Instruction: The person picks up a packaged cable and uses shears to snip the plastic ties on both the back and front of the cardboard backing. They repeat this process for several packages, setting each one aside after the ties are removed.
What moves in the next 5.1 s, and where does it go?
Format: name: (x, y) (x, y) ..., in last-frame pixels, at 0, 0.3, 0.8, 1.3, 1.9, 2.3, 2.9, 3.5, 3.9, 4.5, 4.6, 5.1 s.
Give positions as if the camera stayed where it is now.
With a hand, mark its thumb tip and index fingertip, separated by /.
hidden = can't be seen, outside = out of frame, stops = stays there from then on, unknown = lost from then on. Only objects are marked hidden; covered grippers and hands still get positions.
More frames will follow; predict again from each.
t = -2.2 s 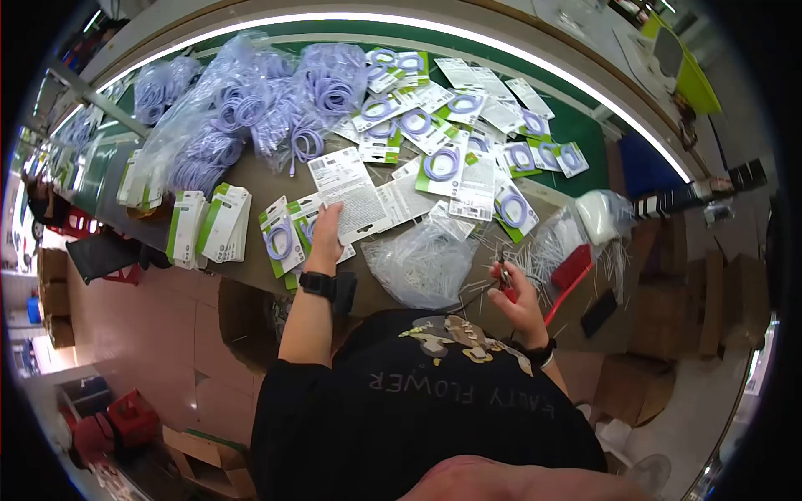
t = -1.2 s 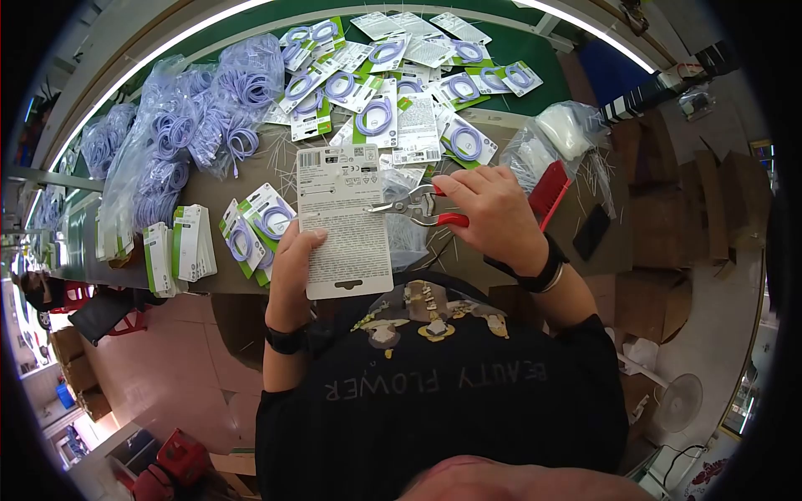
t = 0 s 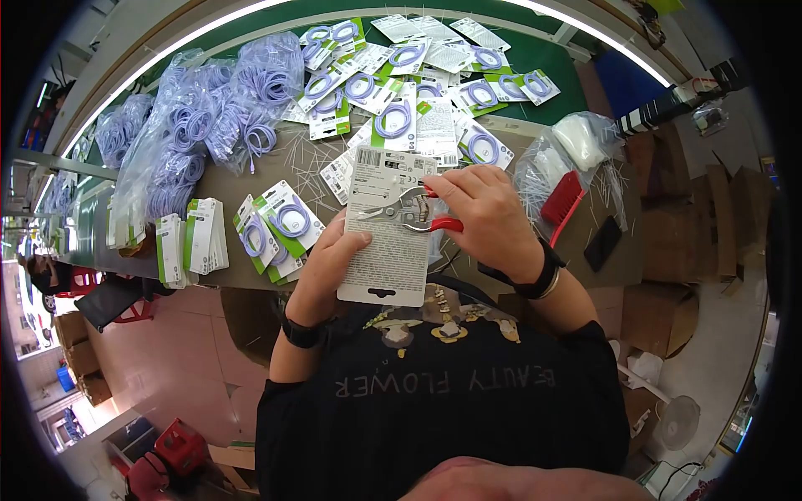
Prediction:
red-handled shears: (415, 209) (415, 211) (441, 186) (451, 162) (454, 168) (482, 175) (485, 194) (460, 224) (427, 241) (436, 239) stops
purple cable on green-white card: (388, 225) (390, 229) (383, 228) (387, 221) (407, 238) (395, 241) (396, 215) (347, 201) (343, 197) (366, 186) (357, 193) (365, 190)
left hand: (365, 236)/(382, 209) (368, 237)/(383, 212) (359, 241)/(374, 209) (357, 216)/(338, 170) (381, 217)/(371, 194) (433, 293)/(443, 251) (387, 250)/(384, 203) (324, 232)/(340, 200) (343, 227)/(346, 198) (369, 231)/(368, 203) stops
right hand: (445, 223)/(430, 182) (447, 222)/(431, 185) (468, 200)/(461, 164) (435, 208)/(427, 191) (434, 201)/(429, 187) (467, 203)/(460, 189) (472, 210)/(466, 202) (453, 242)/(454, 208) (452, 257)/(447, 222) (470, 257)/(457, 228) (467, 250)/(456, 220) (467, 246)/(456, 216)

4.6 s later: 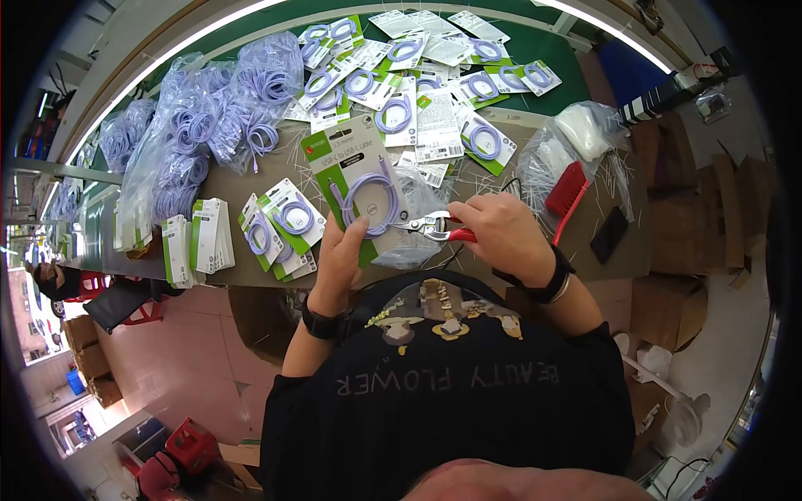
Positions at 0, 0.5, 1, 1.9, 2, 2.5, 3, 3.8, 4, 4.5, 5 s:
red-handled shears: (436, 225) (436, 226) (436, 208) (447, 213) (456, 220) (485, 219) (441, 229) (445, 211) (443, 214) (426, 210) (413, 217)
purple cable on green-white card: (357, 188) (365, 184) (365, 191) (286, 215) stops
purple cable on green-white card: (359, 165) (359, 165) (359, 165) (359, 165) (364, 163) (318, 157) (349, 206) (367, 218) (368, 220) (385, 219) (392, 222)
left hand: (366, 220)/(366, 193) (370, 223)/(369, 194) (362, 212)/(368, 189) (313, 183)/(298, 167) (342, 161)/(332, 147) (310, 168)/(310, 163) (334, 235)/(341, 203) (344, 239)/(354, 218) (344, 242)/(354, 219) (365, 242)/(378, 223) (374, 247)/(385, 221)
right hand: (467, 242)/(455, 212) (467, 238)/(455, 208) (438, 235)/(434, 200) (436, 235)/(442, 209) (446, 238)/(453, 208) (473, 239)/(480, 210) (445, 246)/(436, 201) (475, 230)/(468, 186) (472, 230)/(463, 190) (454, 225)/(442, 183) (452, 230)/(432, 189)

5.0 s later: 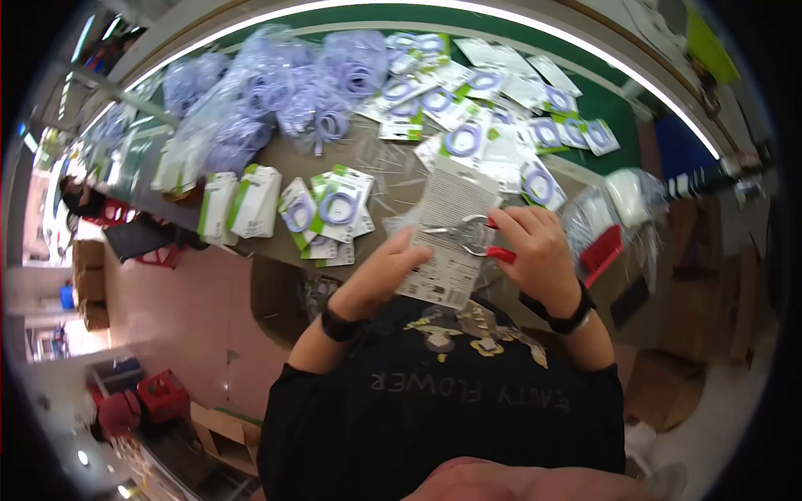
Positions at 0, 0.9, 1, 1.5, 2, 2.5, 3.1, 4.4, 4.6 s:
red-handled shears: (474, 234) (494, 236) (495, 236) (478, 249) (498, 207) (503, 205) (487, 247) (456, 232) (486, 246)
purple cable on green-white card: (449, 235) (418, 203) (424, 206) (435, 212) (463, 187) (430, 211) (410, 192) (328, 207) (326, 202)
left hand: (432, 252)/(445, 232) (405, 219)/(420, 202) (407, 220)/(421, 204) (415, 225)/(427, 209) (463, 249)/(467, 212) (417, 210)/(430, 191) (390, 193)/(400, 177) (320, 207)/(303, 191) (402, 160)/(384, 139)
right hand: (504, 255)/(498, 214) (513, 258)/(512, 216) (516, 256)/(515, 214) (504, 267)/(502, 234) (479, 230)/(481, 209) (491, 223)/(485, 206) (505, 270)/(511, 227) (466, 248)/(471, 224) (480, 263)/(492, 239)

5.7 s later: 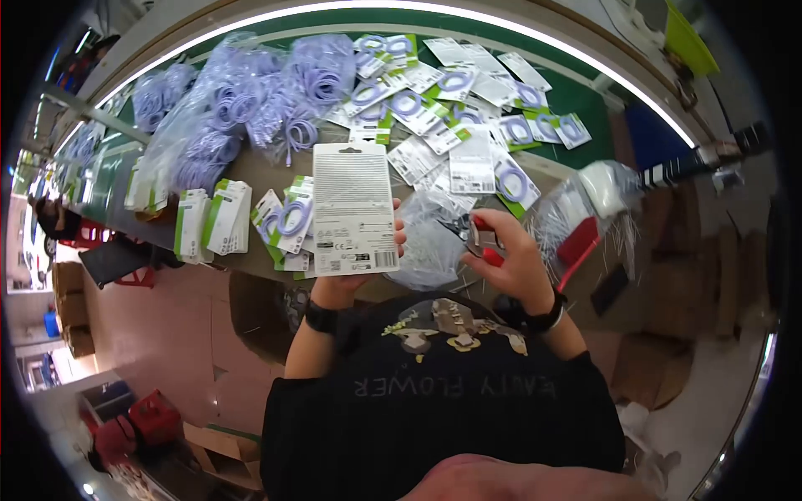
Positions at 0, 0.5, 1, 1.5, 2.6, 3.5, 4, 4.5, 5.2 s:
red-handled shears: (474, 239) (476, 238) (471, 232) (441, 234) (440, 250) (446, 252) (447, 252) (413, 258) (402, 262)
purple cable on green-white card: (353, 209) (391, 221) (397, 225) (414, 231) (388, 216) (382, 199) (380, 195) (411, 205) (407, 217)
left hand: (346, 205)/(394, 204) (357, 214)/(421, 223) (362, 218)/(425, 229) (403, 228)/(443, 230) (363, 213)/(407, 197) (378, 222)/(377, 200) (380, 223)/(375, 200) (403, 224)/(405, 213) (398, 231)/(400, 222)
right hand: (471, 258)/(476, 215) (494, 259)/(498, 216) (487, 264)/(484, 223) (465, 252)/(464, 207) (465, 265)/(457, 229) (468, 270)/(468, 239) (470, 273)/(470, 243) (438, 263)/(432, 238) (424, 263)/(414, 246)

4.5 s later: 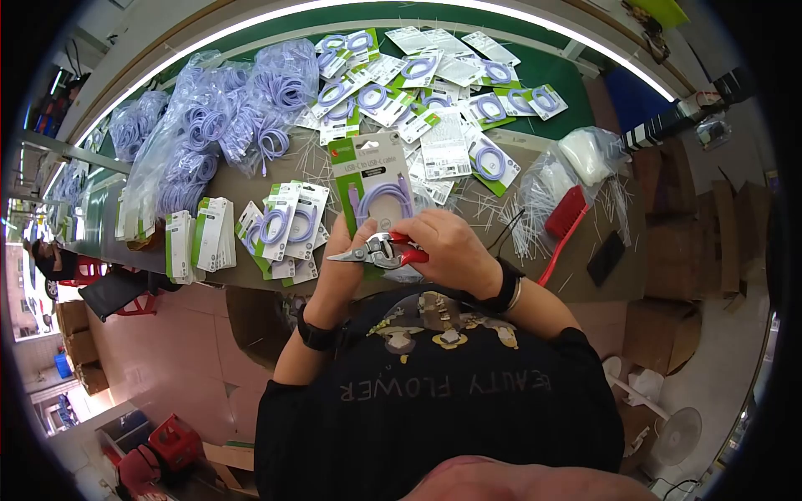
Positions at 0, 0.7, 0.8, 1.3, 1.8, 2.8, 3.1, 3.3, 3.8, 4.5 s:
red-handled shears: (382, 250) (376, 256) (376, 251) (362, 217) (498, 147) (491, 165) (469, 206) (461, 215) (457, 220) (442, 239)
purple cable on green-white card: (376, 198) (379, 211) (380, 210) (366, 236) (300, 214) (288, 232) stops
purple cable on green-white card: (445, 145) (445, 145) (445, 145) (445, 145) (445, 145) (406, 148) (377, 205) (372, 218) (382, 223) (391, 217)
left hand: (370, 218)/(373, 207) (368, 226)/(371, 217) (369, 223)/(374, 215) (356, 247)/(361, 237) (322, 190)/(298, 173) (393, 167)/(400, 153) (358, 216)/(367, 203) (351, 231)/(361, 218) (360, 236)/(372, 223) (371, 228)/(383, 214)
right hand: (410, 253)/(398, 228) (398, 255)/(385, 238) (399, 254)/(387, 237) (385, 223)/(385, 204) (484, 157)/(495, 149) (476, 171)/(482, 154) (487, 221)/(488, 182) (484, 231)/(480, 191) (484, 246)/(476, 210) (476, 253)/(458, 220)

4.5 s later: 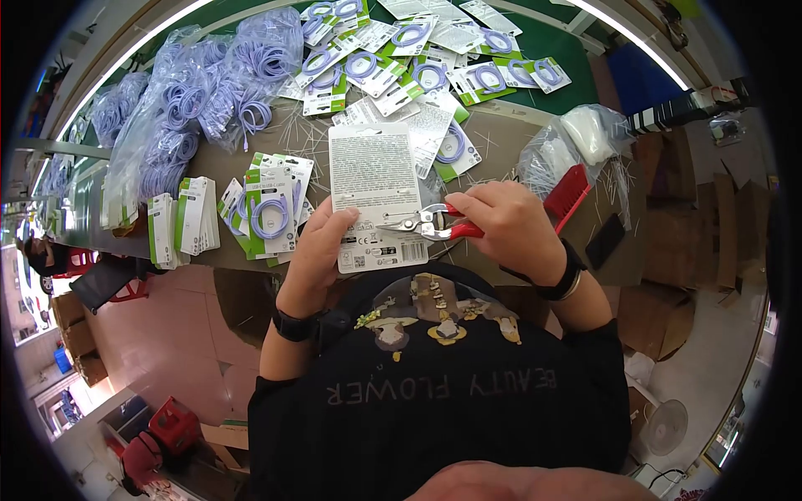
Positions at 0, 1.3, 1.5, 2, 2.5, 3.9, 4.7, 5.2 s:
red-handled shears: (434, 222) (437, 157) (447, 148) (417, 212) (418, 213) (409, 186) (348, 209) (450, 210)
purple cable on green-white card: (377, 197) (378, 170) (372, 168) (328, 166) (334, 156) (341, 168) (330, 181) (290, 201)
left hand: (353, 210)/(368, 193) (382, 211)/(367, 166) (346, 184)/(334, 152) (321, 187)/(322, 164) (336, 200)/(323, 169) (326, 177)/(338, 162) (319, 198)/(323, 188) (248, 205)/(219, 204)
right hand: (472, 238)/(453, 201) (415, 193)/(416, 173) (417, 188)/(416, 172) (441, 229)/(440, 195) (443, 231)/(440, 199) (435, 217)/(427, 179) (367, 215)/(360, 195) (437, 221)/(439, 198)

